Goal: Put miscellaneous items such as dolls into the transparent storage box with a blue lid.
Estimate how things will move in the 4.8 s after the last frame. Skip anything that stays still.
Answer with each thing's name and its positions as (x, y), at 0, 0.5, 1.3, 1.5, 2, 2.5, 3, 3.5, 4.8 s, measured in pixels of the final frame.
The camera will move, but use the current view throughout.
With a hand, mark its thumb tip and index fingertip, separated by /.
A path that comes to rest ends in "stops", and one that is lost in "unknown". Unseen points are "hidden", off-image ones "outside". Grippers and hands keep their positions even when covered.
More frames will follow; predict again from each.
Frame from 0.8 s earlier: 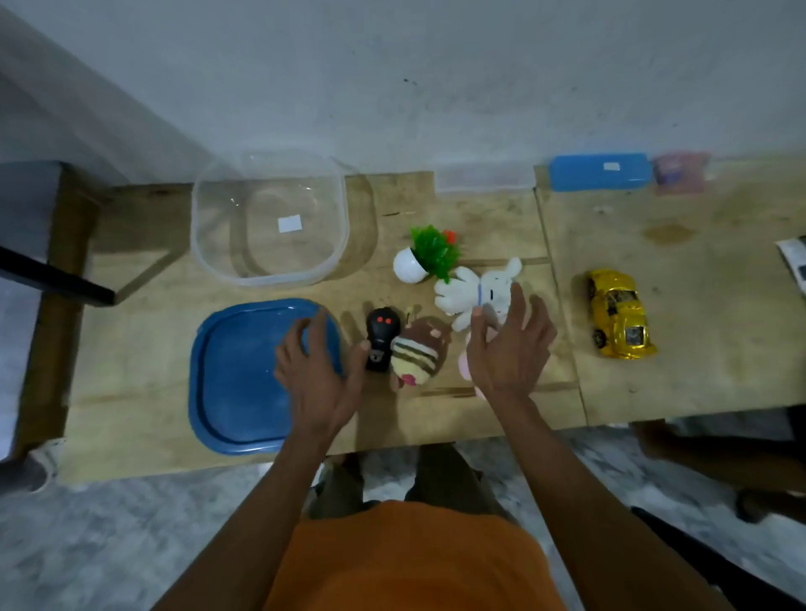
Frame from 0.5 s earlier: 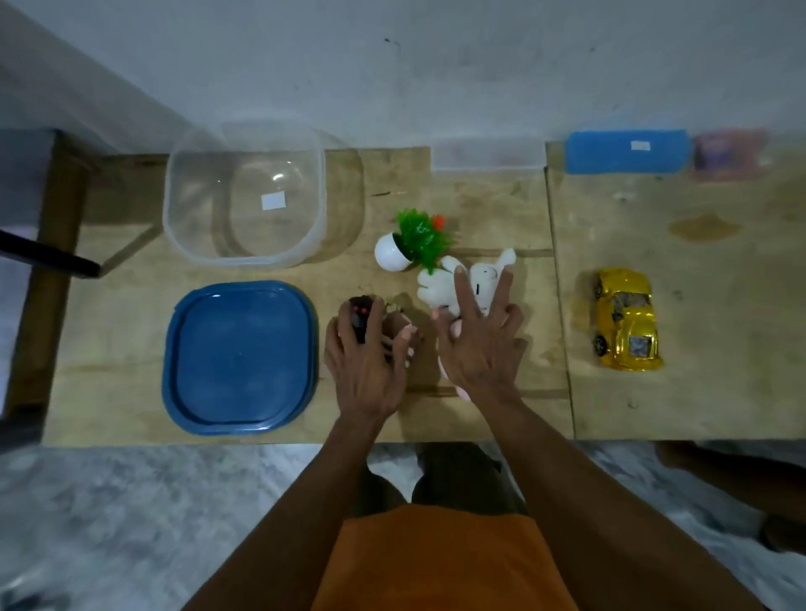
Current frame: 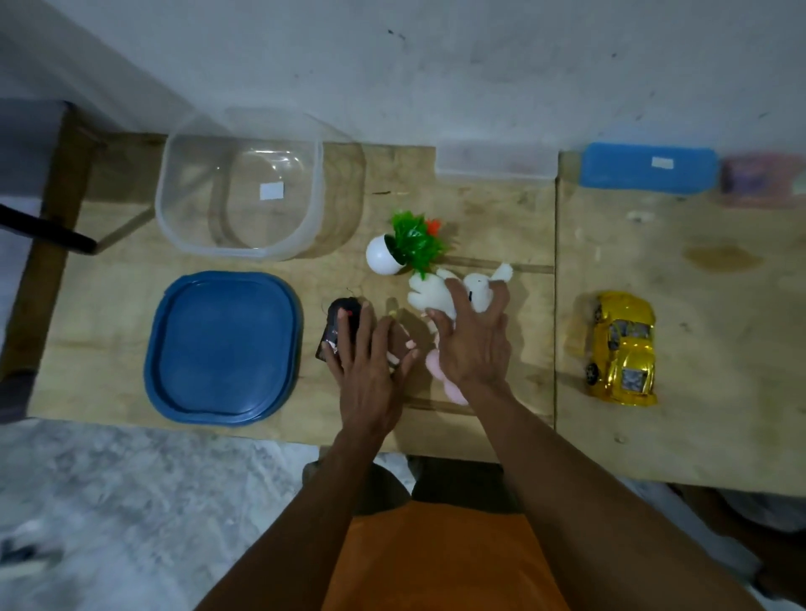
brown striped plush toy: (393, 345) (308, 275) (233, 168) (231, 171) (228, 175) stops
white bunny plush: (458, 295) (458, 251) (268, 143) (273, 152) stops
pink plush toy: (446, 374) (436, 341) (267, 231) (268, 238) (270, 225) stops
black toy remote control: (339, 328) (339, 328) (339, 328) (339, 328) (339, 328) (344, 317) (340, 319) (198, 189) (228, 198)
small artificial plant in white pot: (404, 247) (404, 247) (404, 247) (404, 247) (404, 247) (394, 260) (399, 277) (253, 143) (246, 178)
left hand: (415, 348)/(387, 320) (316, 269)/(293, 244) (233, 156)/(222, 148) (226, 154)/(222, 146) (190, 131)/(188, 111) (359, 311)/(346, 286) (346, 324)/(335, 287) (205, 185)/(168, 150) (228, 202)/(191, 139)
right hand: (435, 310)/(451, 281) (429, 259)/(452, 232) (254, 157)/(263, 123) (256, 170)/(273, 128) (314, 132)/(321, 114) (364, 264)/(384, 245) (366, 275)/(398, 263) (201, 127)/(253, 125) (242, 135)/(257, 115)

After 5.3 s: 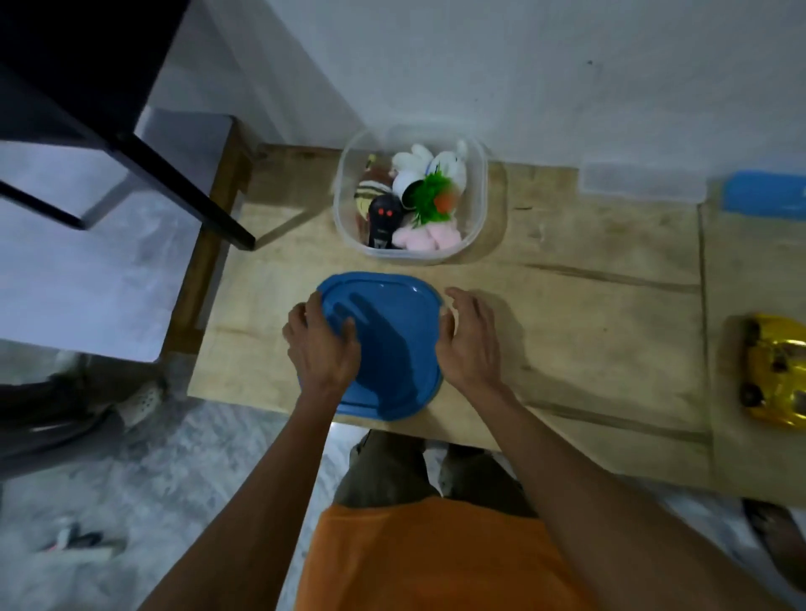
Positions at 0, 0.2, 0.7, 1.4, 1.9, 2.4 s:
blue box lid: (377, 344) (376, 345) (369, 359) (411, 201) stops
left hand: (347, 318)/(316, 293) (344, 345)/(306, 318) (317, 339)/(281, 318) (375, 190)/(332, 163) (388, 183)/(347, 144) (406, 182)/(368, 146)
right hand: (447, 311)/(446, 293) (441, 342)/(452, 313) (412, 357)/(443, 336) (457, 183)/(491, 165) (452, 179)/(475, 140) (431, 180)/(473, 151)

